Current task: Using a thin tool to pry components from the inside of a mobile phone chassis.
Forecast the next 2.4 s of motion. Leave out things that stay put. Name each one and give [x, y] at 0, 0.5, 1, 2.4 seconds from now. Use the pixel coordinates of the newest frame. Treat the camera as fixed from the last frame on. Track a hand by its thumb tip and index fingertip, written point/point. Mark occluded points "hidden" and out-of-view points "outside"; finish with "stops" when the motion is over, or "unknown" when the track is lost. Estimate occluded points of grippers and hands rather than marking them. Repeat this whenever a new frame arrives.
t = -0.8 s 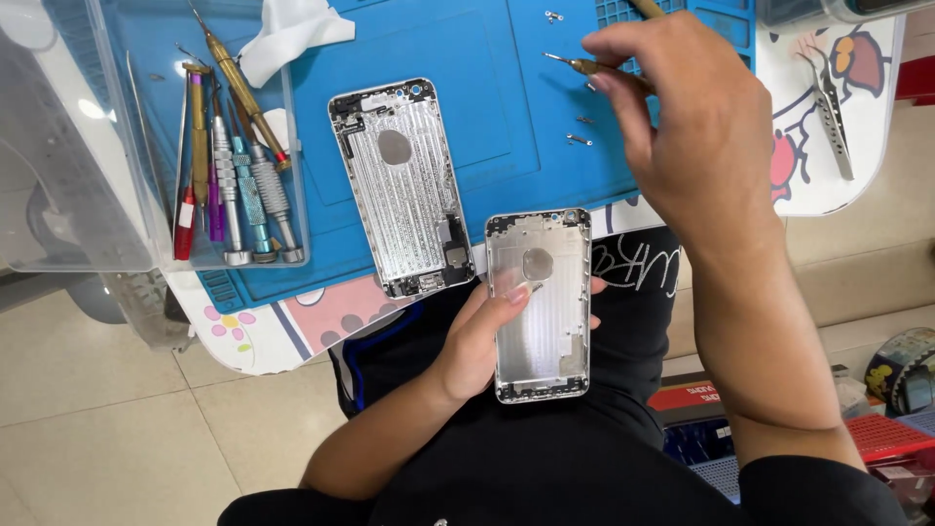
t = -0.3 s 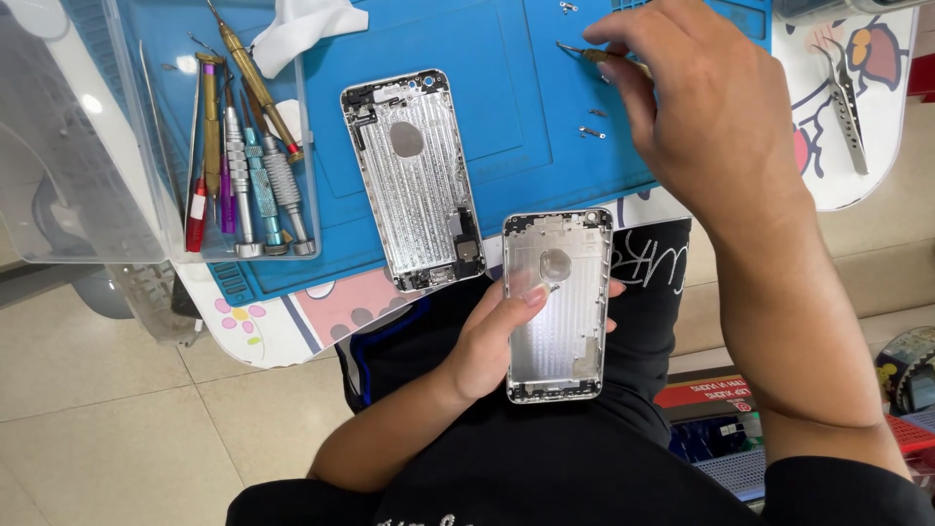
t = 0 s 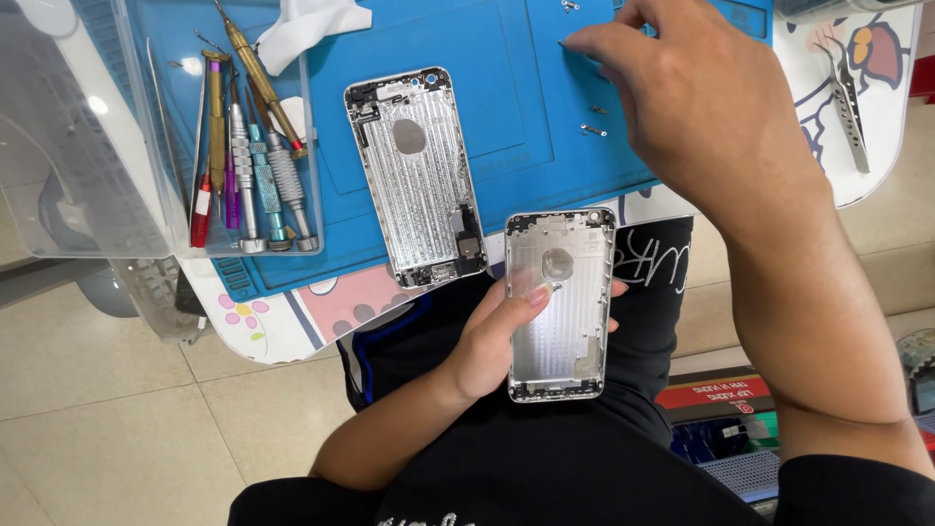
thin brass-handled screwdriver: [608, 56] [601, 59] hidden [584, 294]
left hand: [542, 288]/[595, 254] [536, 288]/[595, 257] [542, 298]/[598, 261] [503, 265]/[568, 270]
right hand: [612, 60]/[588, 44] [620, 60]/[573, 18] [611, 69]/[564, 41] [574, 301]/[570, 270]

